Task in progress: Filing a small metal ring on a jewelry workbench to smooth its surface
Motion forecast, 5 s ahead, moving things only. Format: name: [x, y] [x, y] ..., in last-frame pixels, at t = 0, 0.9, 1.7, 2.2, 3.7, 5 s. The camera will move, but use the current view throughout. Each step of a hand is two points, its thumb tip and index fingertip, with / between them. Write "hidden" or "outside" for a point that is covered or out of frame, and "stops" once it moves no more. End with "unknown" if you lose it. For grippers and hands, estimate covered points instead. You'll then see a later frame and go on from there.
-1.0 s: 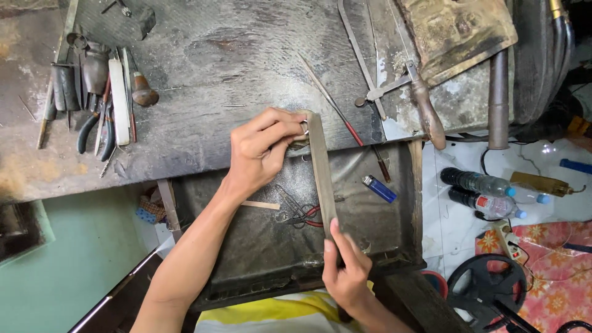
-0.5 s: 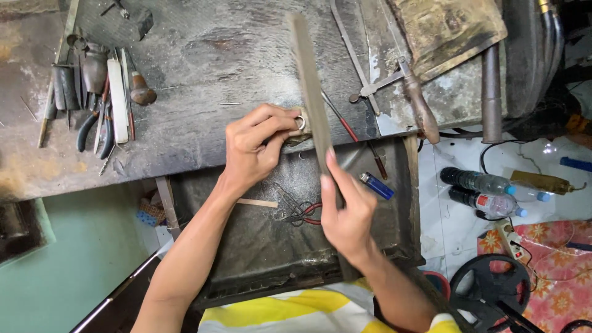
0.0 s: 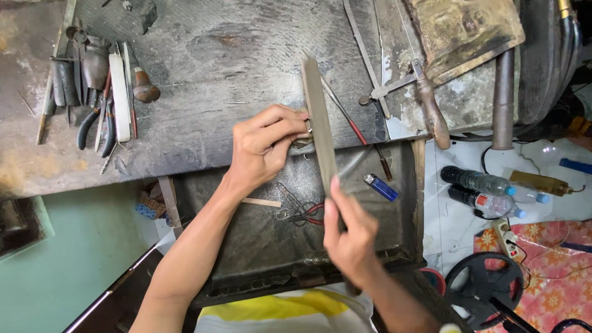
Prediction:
long flat metal file: [330, 178] [331, 161] [328, 182] [342, 187] [326, 140] [337, 233]
left hand: [298, 125]/[307, 130] [307, 128]/[309, 135] [307, 129]/[309, 135] [315, 135]/[308, 132] [309, 131]/[308, 138] [308, 128]/[307, 133]
right hand: [328, 206]/[334, 184] [334, 191]/[330, 170] [329, 211]/[329, 192] [344, 216]/[347, 195] [334, 159]/[325, 140] [335, 246]/[343, 226]

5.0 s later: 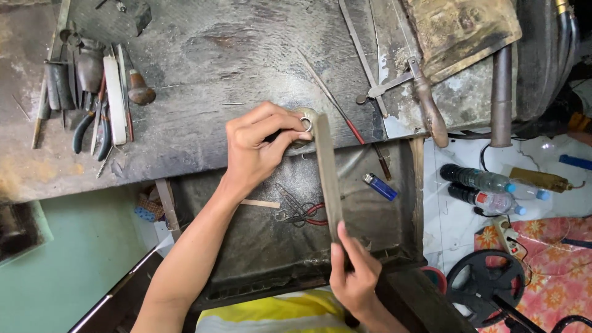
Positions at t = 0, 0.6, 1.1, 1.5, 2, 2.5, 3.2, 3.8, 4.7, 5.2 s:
long flat metal file: [337, 231] [330, 150] [330, 181] [338, 166] [343, 197] stops
small silver ring: [305, 124] [305, 126] [305, 126] [303, 131] [297, 151] [289, 154] [291, 156] [292, 157] [294, 154] [300, 152]
left hand: [305, 126]/[304, 131] [303, 128]/[305, 133] [303, 128]/[305, 136] [306, 134]/[305, 136] [293, 158]/[288, 138] [282, 158]/[275, 138] [287, 159]/[276, 136] [291, 161]/[287, 150] [293, 152]/[285, 136] [299, 159]/[293, 146]
right hand: [335, 244]/[342, 224] [331, 183]/[335, 159] [331, 206]/[333, 184] [339, 188]/[343, 167] [336, 203]/[354, 177] [294, 162]/[304, 148] [297, 161]/[304, 155] [300, 162]/[306, 157] [295, 157]/[295, 154] [308, 158]/[310, 148]

